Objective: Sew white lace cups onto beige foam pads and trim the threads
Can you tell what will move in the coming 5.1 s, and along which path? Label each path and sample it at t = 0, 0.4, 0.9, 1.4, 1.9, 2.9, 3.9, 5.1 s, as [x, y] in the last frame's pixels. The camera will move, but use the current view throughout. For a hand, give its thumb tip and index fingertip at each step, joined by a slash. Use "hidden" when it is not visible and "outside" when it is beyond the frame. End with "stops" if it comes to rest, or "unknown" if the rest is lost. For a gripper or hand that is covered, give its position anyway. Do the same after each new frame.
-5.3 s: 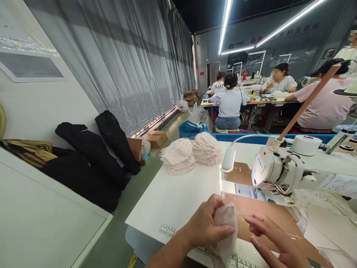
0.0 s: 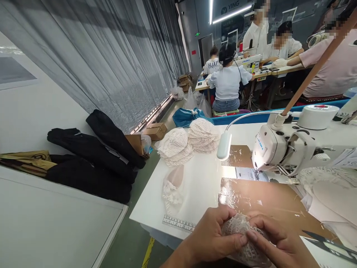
white lace cup with beige foam pad: [173, 188] [173, 188] [173, 188] [173, 188] [173, 188] [173, 188] [173, 188] [222, 197]
beige foam pad with sheer lace cover: [244, 238] [243, 239] [251, 244] [260, 239] [233, 194] [245, 183] [240, 175] hidden
left hand: [249, 248]/[242, 232] [248, 237]/[243, 230] [250, 224]/[247, 233] [265, 228]/[252, 226] [236, 178]/[237, 188] [255, 183]/[259, 180] [250, 182]/[251, 172] [238, 221]/[230, 196]
right hand: [249, 231]/[250, 244] [247, 224]/[250, 240] [251, 221]/[255, 231] [259, 216]/[264, 231] [288, 199]/[279, 198] [277, 194]/[256, 183] [275, 194]/[256, 185] unknown

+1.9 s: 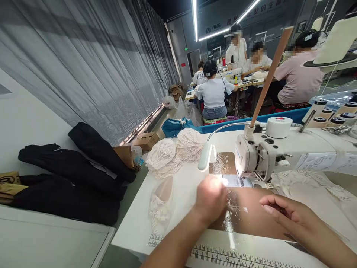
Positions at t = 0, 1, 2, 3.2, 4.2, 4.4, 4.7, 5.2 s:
white lace cup with beige foam pad: [161, 204] [161, 204] [161, 204] [208, 209] hidden hidden hidden [243, 241]
beige foam pad with sheer lace cover: [219, 205] [232, 191] [227, 184] hidden [174, 199] stops
left hand: [221, 188]/[222, 198] [240, 191]/[244, 187] [236, 190]/[236, 179] [221, 234]/[215, 208] unknown
right hand: [266, 205]/[261, 204] [261, 200]/[242, 190] [260, 200]/[243, 192] unknown

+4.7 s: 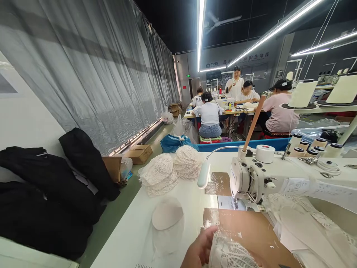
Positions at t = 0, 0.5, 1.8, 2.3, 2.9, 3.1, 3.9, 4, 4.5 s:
white lace cup with beige foam pad: hidden outside outside outside outside outside [218, 208] [221, 213] [224, 220]

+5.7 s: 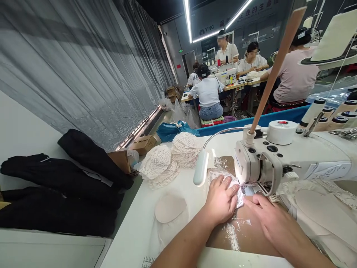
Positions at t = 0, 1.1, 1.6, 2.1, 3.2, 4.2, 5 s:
white lace cup with beige foam pad: [226, 188] [237, 241] [238, 238] [241, 244] [249, 237] [237, 215] [237, 213]
left hand: [237, 197]/[239, 187] [247, 220]/[229, 204] [238, 218]/[237, 197] [246, 228]/[236, 211] [245, 229]/[246, 219] [235, 211]/[244, 198] [239, 218]/[242, 214]
right hand: [265, 212]/[243, 200] [256, 225]/[251, 231] [256, 226]/[249, 230] [258, 226]/[250, 229] [262, 219]/[251, 217] [260, 209]/[246, 204] [269, 227]/[257, 230]

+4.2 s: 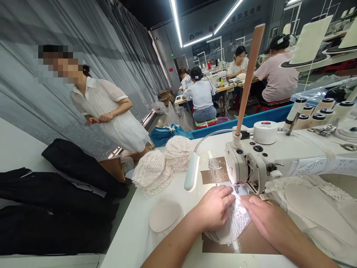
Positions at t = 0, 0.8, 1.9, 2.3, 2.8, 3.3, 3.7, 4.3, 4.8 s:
white lace cup with beige foam pad: [231, 217] [232, 215] [227, 210] [228, 212] [228, 208] [219, 189] [217, 185] [217, 185] [232, 219]
left hand: [229, 213]/[237, 199] [233, 220]/[237, 215] [239, 226]/[247, 219] [239, 227]/[245, 212] [234, 221]/[241, 207] [230, 206]/[237, 198] [229, 202]/[237, 195] [226, 198]/[232, 190] [237, 215]/[227, 217]
right hand: [253, 208]/[240, 205] [262, 226]/[252, 230] [267, 227]/[248, 223] [269, 230]/[249, 224] [262, 223]/[250, 225] [257, 212]/[240, 204] [259, 210]/[237, 197] [253, 206]/[239, 199] [255, 208]/[240, 205]

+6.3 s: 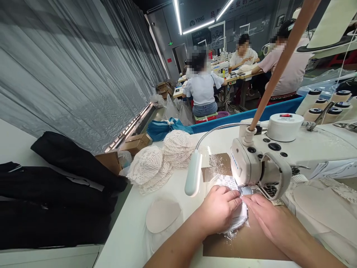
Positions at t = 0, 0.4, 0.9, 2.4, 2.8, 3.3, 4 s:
white lace cup with beige foam pad: [230, 203] [226, 195] [225, 192] [225, 190] [225, 189] stops
left hand: [237, 212]/[243, 202] [239, 208]/[242, 198] [239, 209]/[238, 198] [241, 214]/[242, 205] [241, 228]/[240, 210] [241, 226]/[241, 214] [243, 224]/[243, 213]
right hand: [260, 209]/[241, 197] [260, 211]/[243, 202] [259, 205]/[242, 195] [263, 206]/[244, 197] [260, 209]/[243, 202] [260, 218]/[242, 214] [260, 217]/[243, 214]

